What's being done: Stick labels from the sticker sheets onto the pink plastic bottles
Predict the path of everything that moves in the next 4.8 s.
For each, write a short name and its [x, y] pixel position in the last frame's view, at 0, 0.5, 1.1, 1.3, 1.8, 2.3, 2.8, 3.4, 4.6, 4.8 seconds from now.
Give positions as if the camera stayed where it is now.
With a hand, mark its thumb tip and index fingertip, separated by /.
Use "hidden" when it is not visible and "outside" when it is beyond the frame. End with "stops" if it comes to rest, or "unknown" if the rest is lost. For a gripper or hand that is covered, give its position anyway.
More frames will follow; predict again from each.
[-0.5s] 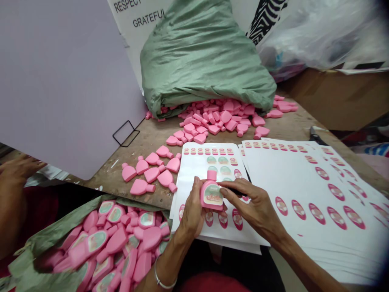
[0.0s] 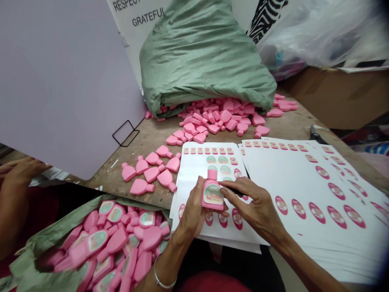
pink plastic bottle: [212, 192] [209, 199] [164, 187] [154, 184] stops
pink plastic bottle: hidden hidden [202, 136] [198, 164] [207, 187] [206, 186] [206, 186] [205, 186] [210, 186] [209, 187]
black tweezers: [230, 187] [226, 175] [209, 134] [210, 163] [227, 178] [220, 182] [226, 177] [225, 180] [230, 185] [234, 180]
left hand: [203, 177]/[220, 182] [226, 207]/[222, 199] [167, 167]/[161, 158] [193, 163]/[198, 165] [212, 183]/[211, 183] [210, 183]/[210, 182] [209, 183]/[210, 182] [209, 182]/[209, 182] [202, 177]/[215, 176] [217, 189]/[217, 181]
right hand: [223, 190]/[219, 185] [213, 188]/[216, 167] [199, 138]/[205, 137] [202, 171]/[203, 156] [224, 177]/[225, 178] [216, 180]/[220, 183] [221, 176]/[224, 180] [219, 180]/[224, 181] [220, 184]/[217, 181] [223, 182]/[226, 172]

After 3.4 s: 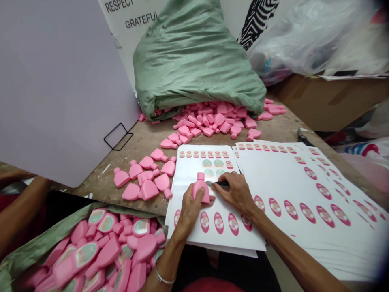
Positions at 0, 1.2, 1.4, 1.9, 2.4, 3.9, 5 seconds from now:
pink plastic bottle: [201, 191] [206, 190] [205, 192] [195, 200] hidden [158, 189] [158, 189]
black tweezers: [221, 183] [226, 189] [229, 184] [240, 164] hidden [238, 183] [244, 192]
pale green label sticker: [210, 184] [207, 192] [207, 192] [195, 200] hidden hidden hidden
pale green label sticker: hidden hidden hidden [224, 184] [224, 184] [224, 184] [223, 196]
left hand: [204, 186]/[205, 186] [198, 182]/[211, 180] [214, 194]/[213, 185] [207, 199]/[203, 197] [152, 168]/[134, 161] [225, 187]/[222, 184] [202, 176]/[221, 178]
right hand: [214, 183]/[220, 184] [216, 189]/[213, 185] [219, 186]/[221, 176] [230, 165]/[231, 159] unknown

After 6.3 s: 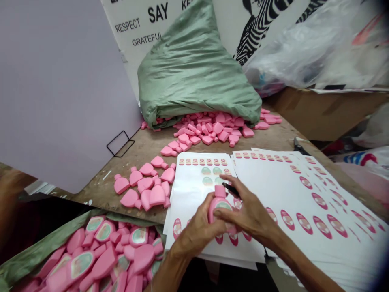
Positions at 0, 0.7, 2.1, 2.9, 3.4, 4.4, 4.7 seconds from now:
pink plastic bottle: [220, 208] hidden [147, 184] stops
pink plastic bottle: hidden [206, 138] [214, 184] stops
black tweezers: [231, 190] hidden [232, 176] [230, 175] [229, 177] [243, 182] [238, 185]
pale green label sticker: [222, 208] hidden [146, 182] stops
pale green label sticker: hidden [221, 181] [221, 181] [221, 181] [221, 181] [228, 172] [217, 185]
left hand: [231, 221]/[226, 197] [163, 182]/[158, 172] [218, 179]/[215, 179] [219, 179]/[215, 179] [218, 179]/[215, 179] [214, 178]/[214, 177] [202, 176]/[216, 176]
right hand: [218, 202]/[224, 175] [204, 140]/[208, 139] [230, 176]/[230, 178] [230, 175]/[230, 175] [227, 177]/[230, 178] [235, 171]/[236, 173] [224, 183]/[220, 180]

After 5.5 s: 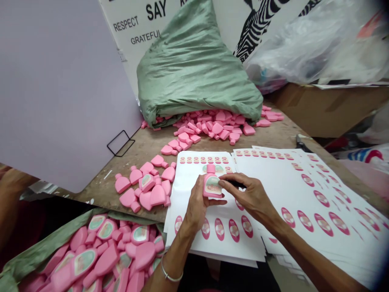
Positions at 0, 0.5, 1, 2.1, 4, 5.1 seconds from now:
pink plastic bottle: [212, 183] [210, 184] [206, 200] hidden hidden hidden
black tweezers: [233, 183] [231, 183] [229, 176] [145, 203] hidden [162, 215]
bunch of pink bottles: [145, 186] [145, 186] [145, 186] [123, 211] hidden hidden
pale green label sticker: [213, 185] [211, 185] [206, 201] hidden hidden hidden
left hand: [202, 176]/[215, 177] [218, 185]/[216, 178] [208, 195]/[213, 192] unknown
right hand: [221, 182]/[219, 181] [221, 183]/[224, 174] [215, 178]/[220, 169] [146, 217]/[146, 192] unknown

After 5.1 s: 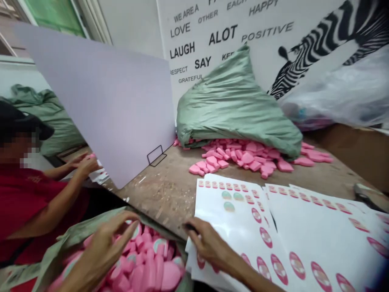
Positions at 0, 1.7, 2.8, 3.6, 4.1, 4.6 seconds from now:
pink plastic bottle: hidden [200, 191] [226, 208] [228, 205] [231, 208] [232, 208]
black tweezers: [191, 228] [275, 239] [246, 207] [258, 209] stops
left hand: [133, 226]/[132, 221] [209, 191]/[205, 193] [233, 202]/[231, 204] [221, 191]/[235, 202] [223, 193]/[242, 206] [224, 193]/[242, 205]
right hand: [188, 230]/[183, 235] [272, 238]/[277, 238] [242, 206]/[245, 208] [247, 203]/[244, 201] [244, 207]/[240, 206] [244, 206]/[241, 206]

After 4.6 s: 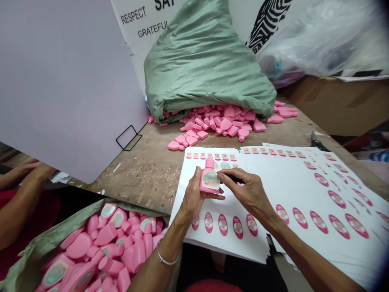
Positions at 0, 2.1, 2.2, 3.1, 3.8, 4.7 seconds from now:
pink plastic bottle: [210, 178] [144, 172] stops
pink plastic bottle: hidden [187, 159] [193, 164] [220, 165] stops
black tweezers: [233, 178] [198, 158] [207, 171] [237, 163] [239, 164] [240, 162]
pale green label sticker: [211, 180] [143, 171] stops
right hand: [220, 176]/[217, 175] [191, 163]/[196, 158] [199, 174]/[202, 170] [235, 162]/[235, 164] [235, 162]/[236, 164] [230, 161]/[235, 164]

